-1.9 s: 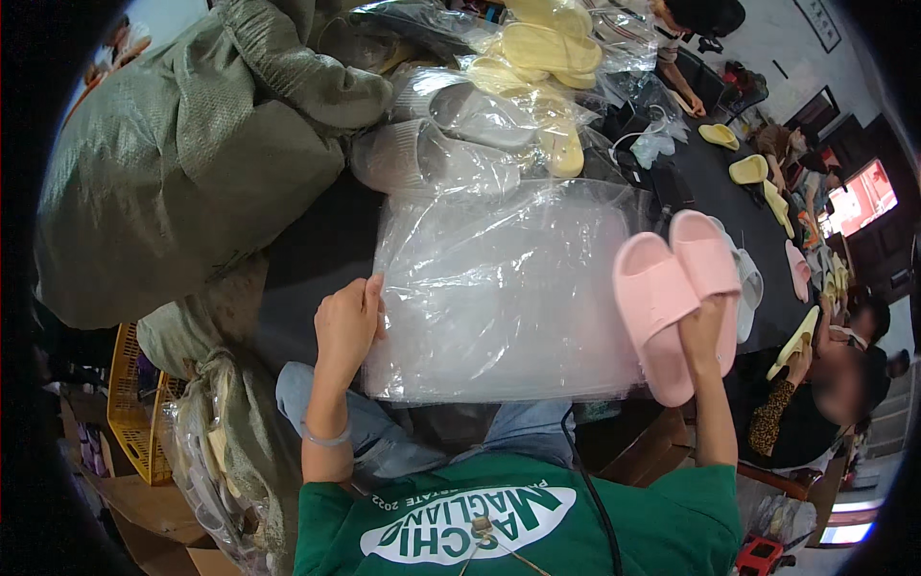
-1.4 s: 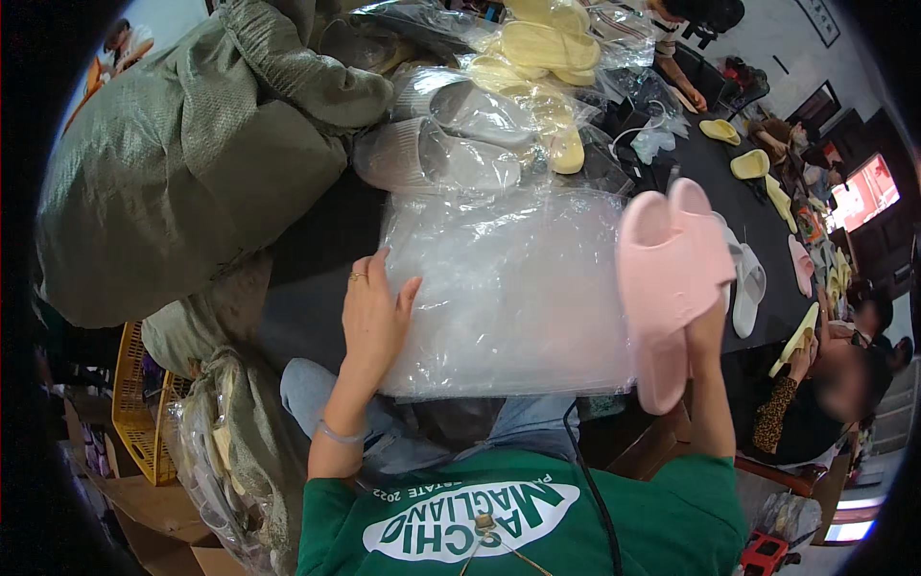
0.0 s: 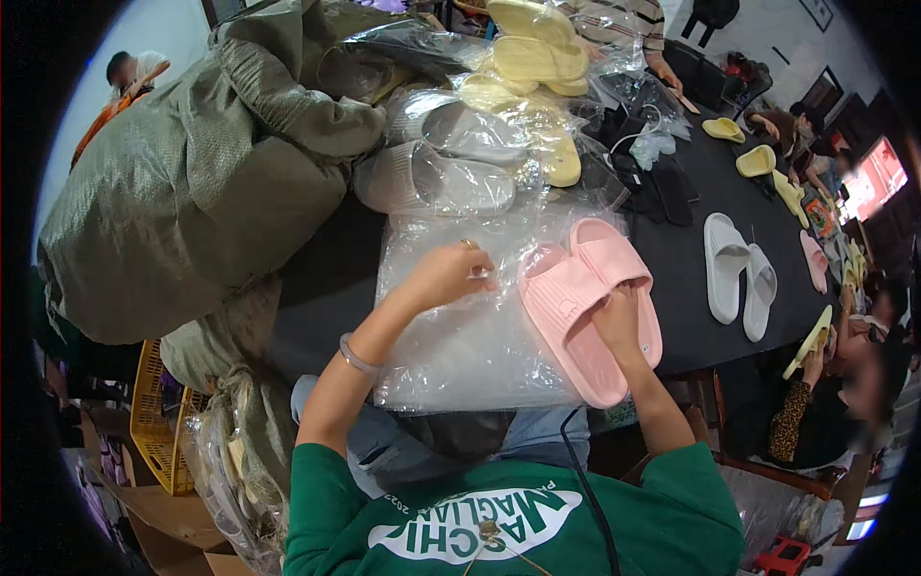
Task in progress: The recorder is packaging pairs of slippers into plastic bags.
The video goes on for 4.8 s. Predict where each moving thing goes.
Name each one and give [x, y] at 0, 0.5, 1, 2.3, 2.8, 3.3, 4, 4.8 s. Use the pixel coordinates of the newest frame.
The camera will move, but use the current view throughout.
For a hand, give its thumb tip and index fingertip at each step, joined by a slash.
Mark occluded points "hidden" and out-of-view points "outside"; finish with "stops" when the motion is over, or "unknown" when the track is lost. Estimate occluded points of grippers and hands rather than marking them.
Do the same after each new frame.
pair of pink slippers: [590, 305] [586, 305] [581, 307] [569, 305] [675, 303] [722, 297] [727, 302] [709, 293]
clear plastic bag: [482, 305] [480, 305] [475, 310] [507, 309] stops
left hand: [492, 284]/[487, 269] [378, 202]/[381, 212] [389, 271]/[392, 256] [420, 307]/[393, 269] [414, 308]/[389, 269] [405, 306]/[384, 268] unknown
right hand: [594, 296]/[596, 268] [593, 299]/[592, 272] [589, 298]/[590, 271] [574, 291]/[571, 275] [684, 287]/[683, 280] [727, 289]/[730, 293] [730, 289]/[732, 294] [736, 298]/[743, 298]

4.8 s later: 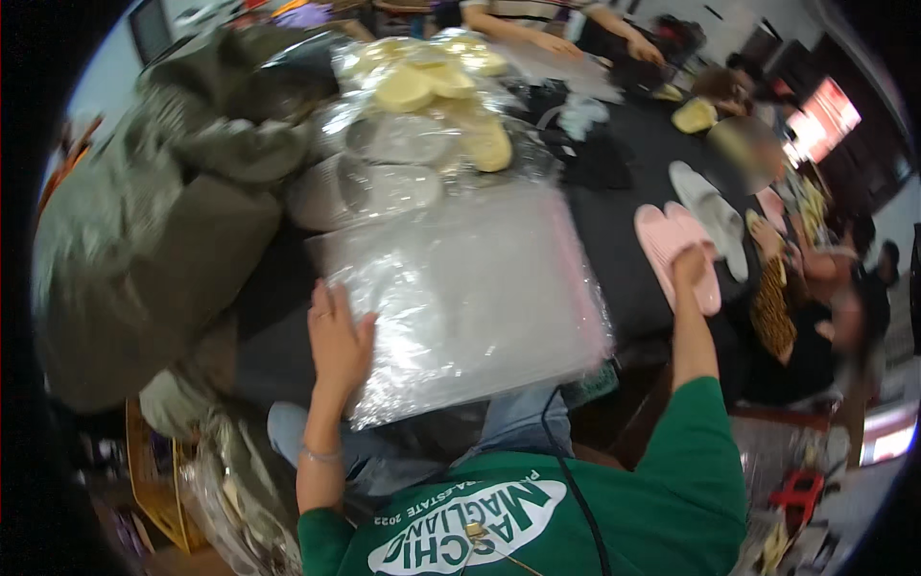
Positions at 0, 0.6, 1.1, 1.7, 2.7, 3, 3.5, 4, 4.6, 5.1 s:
pair of pink slippers: [676, 253] [699, 261] stops
pair of light grey slippers: [377, 170] [377, 170] [370, 159] [472, 329] [447, 318] [454, 322] [453, 317] [429, 315] [415, 297] [430, 290]
clear plastic bag: [394, 167] [394, 167] [377, 144] [488, 320] [458, 320] [458, 326] [458, 320] [453, 313] [453, 310] [470, 304]
right hand: [706, 254]/[712, 253] [537, 201]/[538, 179] [422, 67]/[427, 71] [642, 234]/[625, 238] [515, 315]/[494, 295] [482, 326]/[459, 311] [485, 305]/[477, 296] [448, 319]/[421, 322] [442, 310]/[435, 293] [451, 292]/[454, 275]

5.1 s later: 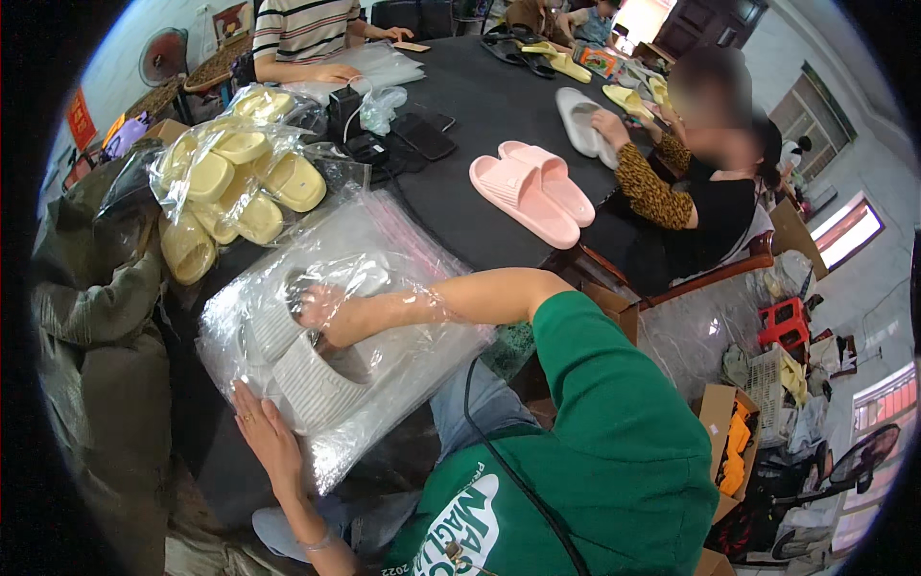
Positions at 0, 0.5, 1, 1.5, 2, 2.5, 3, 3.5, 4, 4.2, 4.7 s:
pair of light grey slippers: [309, 350] [434, 212] [290, 313] [316, 371] [351, 307] [348, 289] [505, 224] [532, 188] [487, 222] stops
pair of yellow slippers: [271, 193] [271, 193] [271, 193] [271, 193] [271, 193] [271, 193] [271, 193] [271, 193] [271, 193] [267, 188] [223, 215]
clear plastic bag: [281, 193] [281, 193] [281, 193] [281, 193] [281, 193] [281, 193] [281, 193] [281, 193] [281, 193] [273, 186] [242, 197]
right hand: [323, 343]/[318, 326] [435, 226]/[428, 217] [376, 149]/[378, 131] [343, 352]/[340, 340] [376, 275]/[381, 258] [383, 263]/[380, 245] [522, 198]/[519, 188] [552, 175]/[558, 167] [346, 185]/[342, 175] [296, 194]/[310, 185] [238, 94]/[235, 103]

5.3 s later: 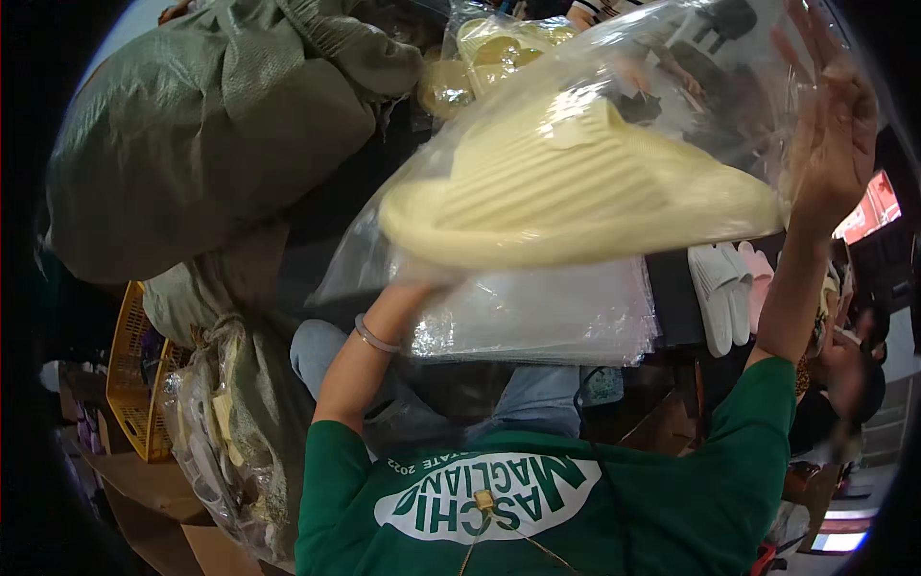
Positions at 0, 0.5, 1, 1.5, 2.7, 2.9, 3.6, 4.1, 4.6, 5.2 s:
pair of yellow slippers: [576, 187] [520, 230] [543, 229] [513, 257] [574, 254] [466, 315] [591, 236] [630, 233] [701, 288] [714, 279]
clear plastic bag: [590, 158] [531, 247] [538, 265] [509, 276] [602, 223] [518, 258] stops
left hand: [480, 242]/[485, 211] [423, 175]/[445, 184] [463, 236]/[466, 192] [450, 277]/[435, 275] [482, 286]/[459, 240] [477, 287]/[459, 238] [481, 304]/[457, 240] unknown
right hand: [832, 105]/[812, 86] [650, 304]/[625, 280] [548, 214]/[543, 209] [535, 259]/[526, 234] [538, 246]/[551, 216] [450, 300]/[452, 275] [573, 252]/[584, 228] [610, 230]/[610, 209] [706, 286]/[710, 281] [715, 256]/[717, 238]

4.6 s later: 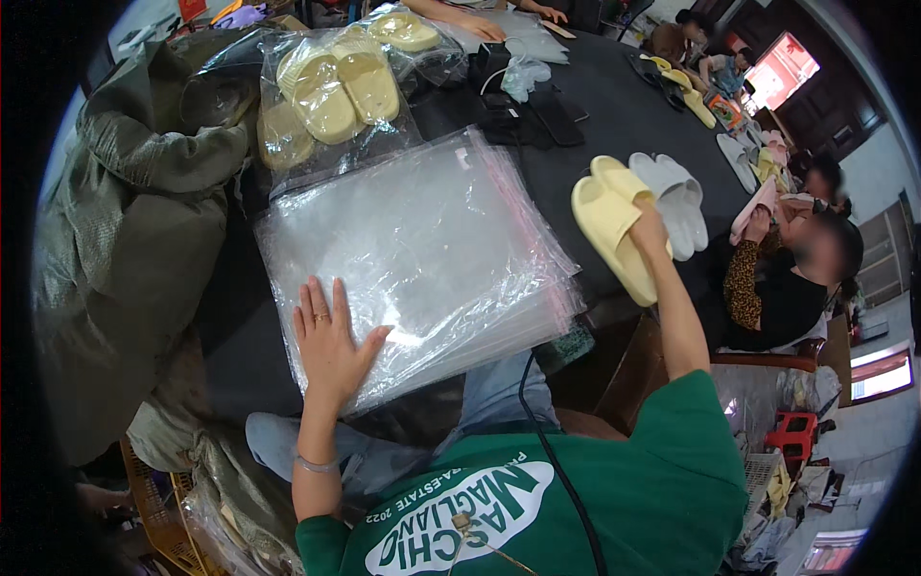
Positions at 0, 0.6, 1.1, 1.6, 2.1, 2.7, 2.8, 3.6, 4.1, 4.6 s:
pair of yellow slippers: [619, 223] [624, 213] [561, 254] stops
pair of yellow slippers: [340, 86] [340, 86] [340, 86] [332, 69] [330, 186] [420, 262] [425, 265] [413, 257] [645, 173] [371, 245]
clear plastic bag: [341, 102] [341, 102] [341, 102] [337, 73] [383, 171] [459, 254] [451, 263] [429, 260] [414, 268] [404, 267]
left hand: [383, 330]/[334, 284] [381, 308]/[347, 263] [388, 287]/[359, 252] [391, 284]/[364, 247] [389, 284]/[362, 247] [384, 298]/[374, 260] [382, 299]/[368, 259] [338, 273]/[345, 256] [289, 305]/[292, 278] [351, 321]/[331, 283]
right hand: [630, 213]/[633, 206] [625, 182]/[621, 162] [319, 237]/[319, 201] [314, 15]/[323, 12] [520, 192]/[489, 142] [620, 189]/[560, 167] [610, 217]/[545, 184] [422, 260]/[410, 241] [673, 167]/[666, 167] [439, 238]/[433, 214]

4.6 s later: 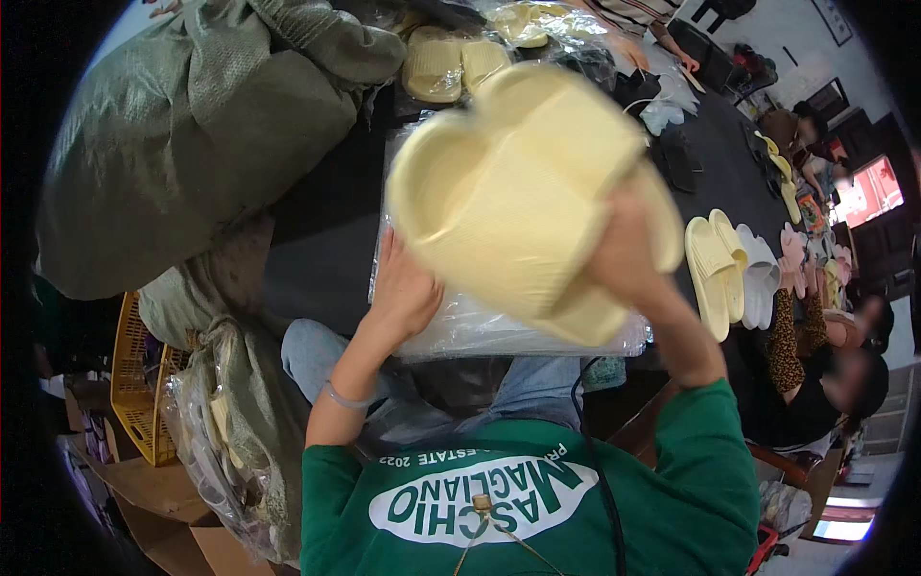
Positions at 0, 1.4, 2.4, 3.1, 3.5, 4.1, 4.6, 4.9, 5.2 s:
pair of yellow slippers: [532, 202] [680, 298] [685, 254] stops
pair of yellow slippers in a clear bag: [455, 65] [455, 65] [455, 65] [491, 34] [538, 205] [558, 226] [542, 215] [505, 221] [506, 219]
left hand: [451, 266]/[446, 224] [432, 265]/[400, 220] [486, 250]/[469, 207] [489, 250]/[472, 207] [462, 217]/[460, 208] [492, 257]/[463, 210] [446, 217]/[434, 179] [415, 209]/[402, 177] [442, 221]/[420, 187]
right hand: [580, 223]/[583, 199] [695, 293]/[693, 286] [538, 126]/[535, 106] [564, 23]/[568, 8] [554, 276]/[546, 230] [648, 199]/[661, 191] [690, 173]/[693, 179] [683, 211]/[665, 201] [578, 242]/[565, 203]

